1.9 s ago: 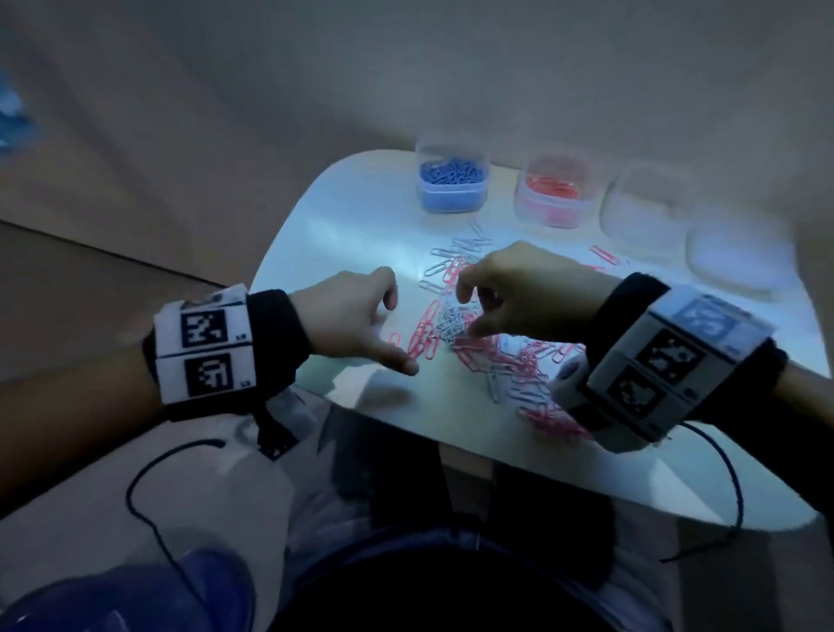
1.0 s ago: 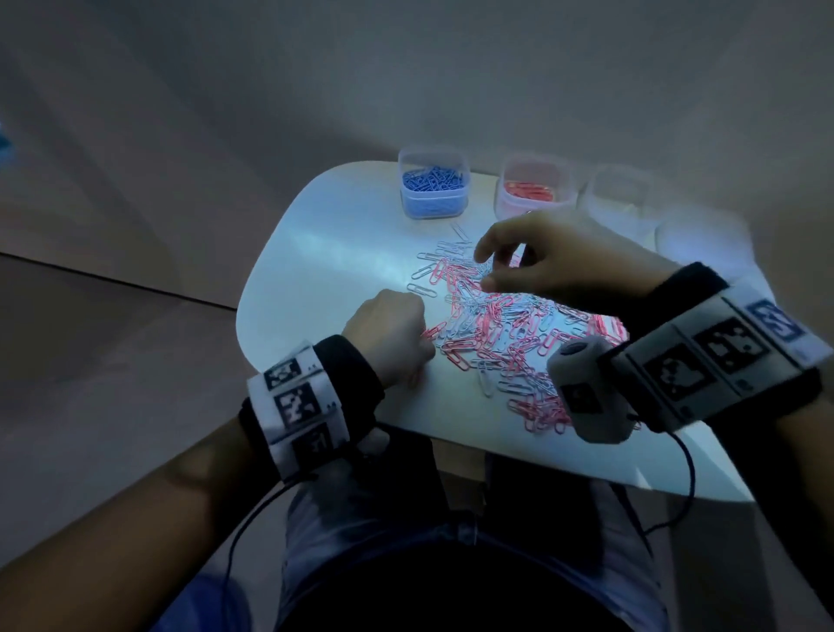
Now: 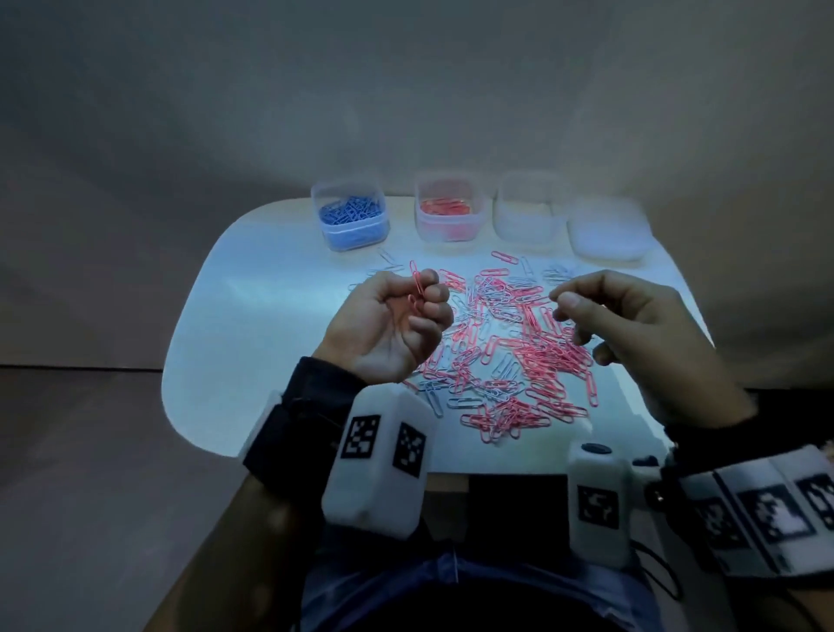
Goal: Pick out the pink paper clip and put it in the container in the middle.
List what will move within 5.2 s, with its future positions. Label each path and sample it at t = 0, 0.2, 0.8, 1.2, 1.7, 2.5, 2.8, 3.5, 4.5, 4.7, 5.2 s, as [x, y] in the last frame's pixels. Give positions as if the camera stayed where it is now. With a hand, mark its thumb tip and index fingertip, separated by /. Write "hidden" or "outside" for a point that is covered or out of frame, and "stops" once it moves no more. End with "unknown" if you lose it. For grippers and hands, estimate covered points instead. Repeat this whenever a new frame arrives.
bunch of pink paper clips: [547, 356] [547, 356] [547, 356] [547, 356] [547, 356] [539, 345] [548, 330] [556, 316] [449, 281] [449, 286] [450, 299]
few pink paper clips: [416, 287] [387, 272] hidden hidden hidden [409, 294] [440, 280] [434, 302] hidden hidden hidden
pair of pink paper clips: hidden hidden [358, 403] [358, 403] [380, 407] [415, 289] [446, 275] [436, 301] hidden hidden hidden
left hand: [442, 289]/[432, 281] [393, 254]/[391, 281] [317, 302]/[328, 311] [386, 411]/[337, 397] [385, 405]/[373, 412] [421, 283]/[411, 299] [445, 276]/[450, 281] [443, 264]/[446, 287] [456, 251]/[482, 216] unknown
right hand: [561, 296]/[553, 300] [540, 298]/[531, 300] [521, 302]/[510, 306] [578, 294]/[565, 299] [580, 296]/[570, 301] [536, 353]/[535, 322] [545, 336]/[546, 328] [540, 302]/[532, 297] [469, 298]/[479, 292] [472, 303]/[494, 292] [483, 286]/[499, 295]

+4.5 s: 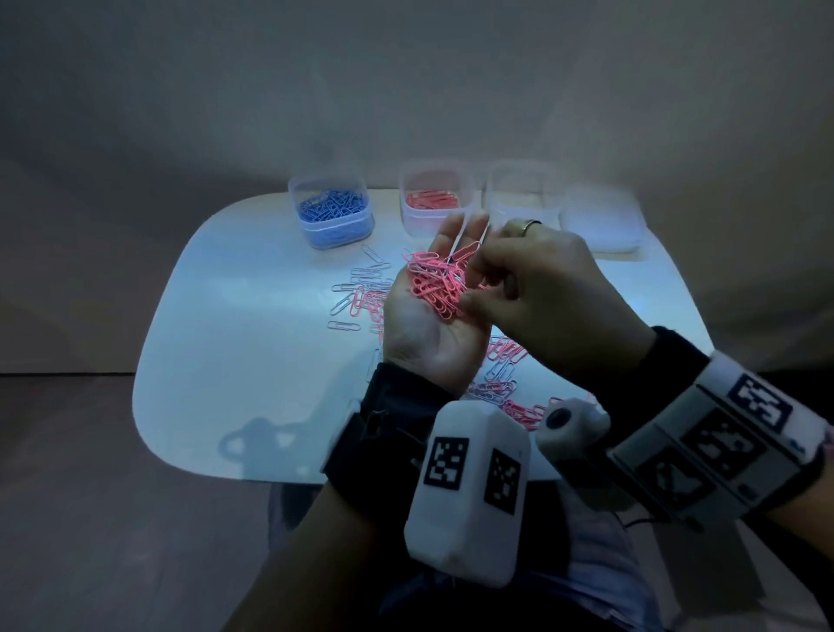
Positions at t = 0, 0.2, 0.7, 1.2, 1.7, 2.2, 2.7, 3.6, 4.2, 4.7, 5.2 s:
bunch of pink paper clips: [439, 281] [439, 287] [440, 300] [440, 312] [447, 322] [453, 327] [454, 319] [459, 322] [452, 328] [450, 325] [447, 322]
white paper clip: hidden hidden hidden hidden hidden [449, 305] [455, 302] [463, 311] [454, 302] [447, 295] [484, 264]
right hand: [461, 300]/[472, 292] [464, 305]/[487, 293] [475, 286]/[492, 296] [483, 250]/[488, 246] [438, 292]/[441, 288] [462, 294]/[452, 294] [467, 276]/[457, 275] [423, 273]/[425, 268] [448, 315]/[451, 294] [451, 293]/[449, 289] [489, 270]/[487, 273]

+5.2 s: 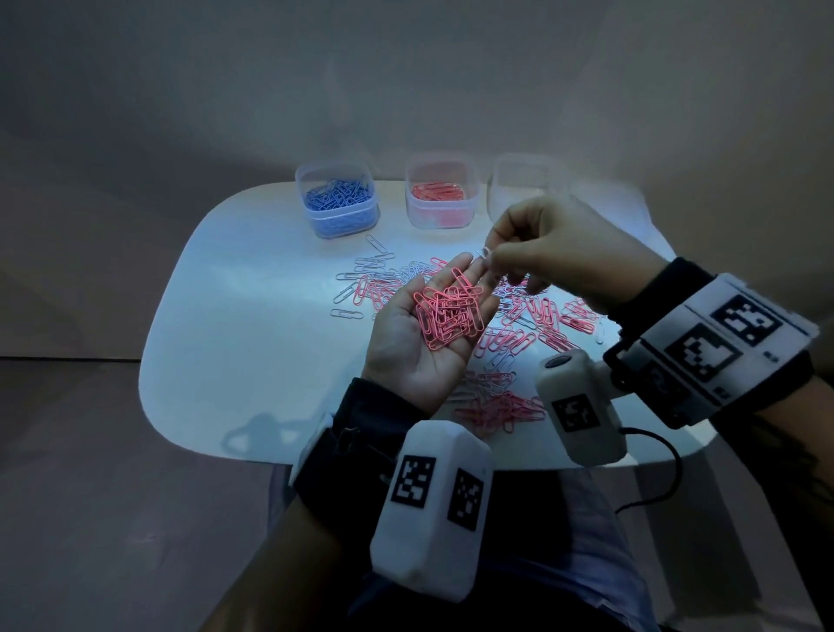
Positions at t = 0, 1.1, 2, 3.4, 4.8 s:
clear plastic container of pink paper clips: [442, 192] [437, 185] [493, 210] [456, 191] [455, 206]
bunch of pink paper clips: [448, 311] [395, 304] [420, 217] hidden hidden
left hand: [427, 275]/[477, 258] [374, 262]/[416, 245] [407, 163]/[454, 146] [321, 238]/[337, 243] [470, 377]/[454, 360]
right hand: [491, 261]/[489, 264] [482, 216]/[462, 220] [525, 249]/[525, 268] [481, 207]/[478, 222] [511, 391]/[494, 381]

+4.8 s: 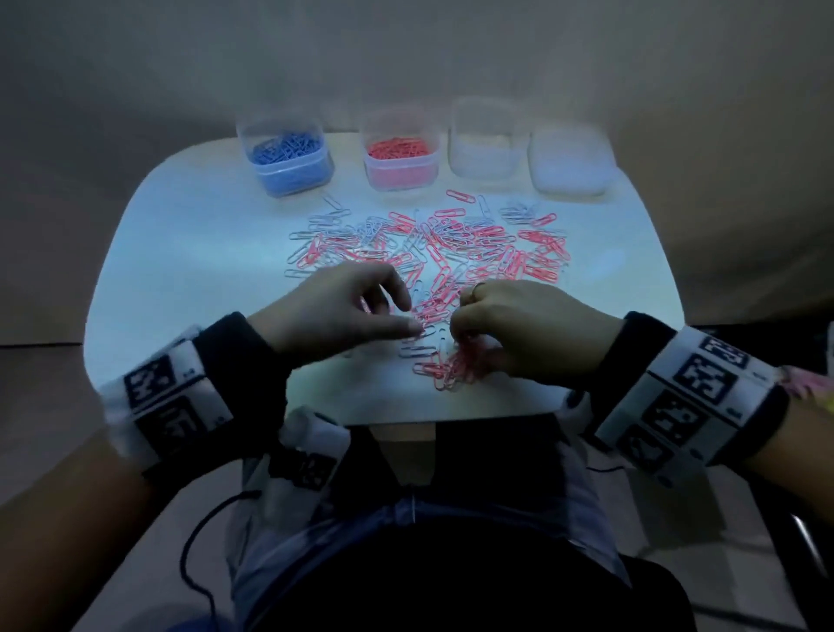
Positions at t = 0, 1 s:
small bunch of pink paper clips: [463, 361] [475, 270]
left hand: [426, 329]/[409, 313] [408, 237]/[410, 256]
right hand: [470, 341]/[455, 333] [470, 289]/[459, 279]

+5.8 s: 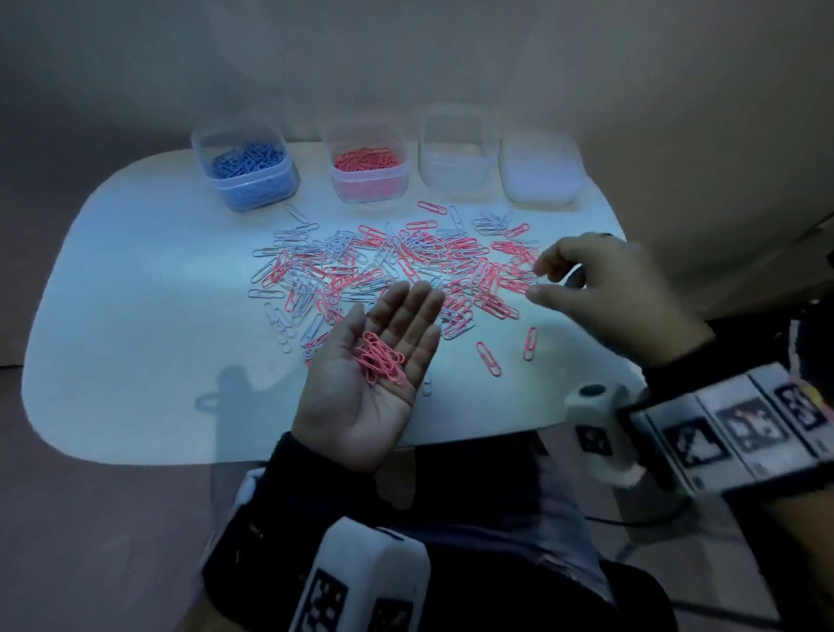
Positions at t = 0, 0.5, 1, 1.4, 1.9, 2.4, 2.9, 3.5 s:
small bunch of pink paper clips: hidden hidden [405, 329] [427, 307] [431, 294] [412, 281] [401, 293] [407, 300]
right hand: [521, 283]/[530, 268] [517, 291]/[523, 285] [521, 276]/[539, 280] [492, 265]/[492, 266] [485, 246]/[482, 244] [498, 302]/[519, 288] [517, 315]/[519, 301] [500, 315]/[496, 308]

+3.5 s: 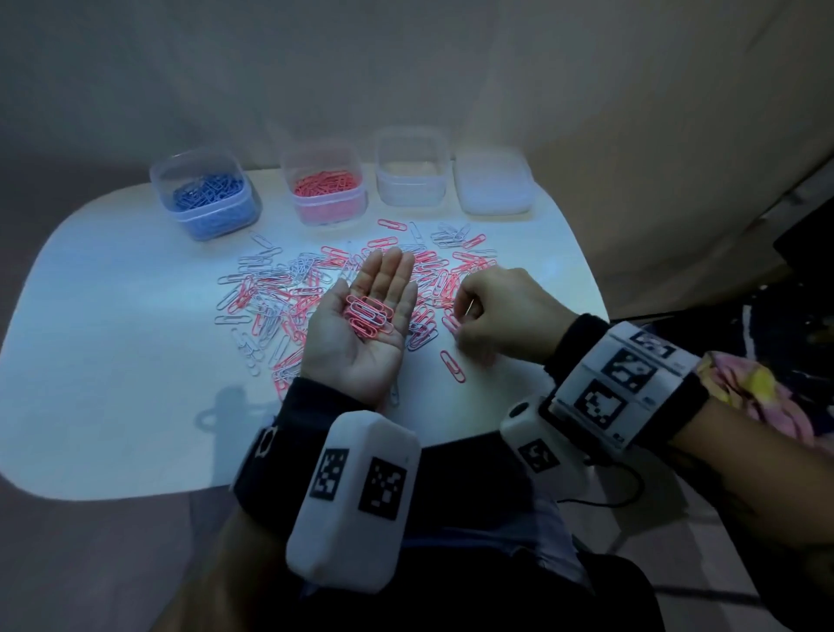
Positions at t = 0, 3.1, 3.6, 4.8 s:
small bunch of pink paper clips: [369, 315] [352, 331] [343, 328] hidden
left hand: [349, 272]/[386, 251] [310, 297]/[357, 267] [316, 279]/[352, 260] [384, 321]/[372, 311]
right hand: [461, 323]/[457, 317] [373, 302]/[374, 292] [360, 267]/[383, 259] [423, 292]/[421, 267]

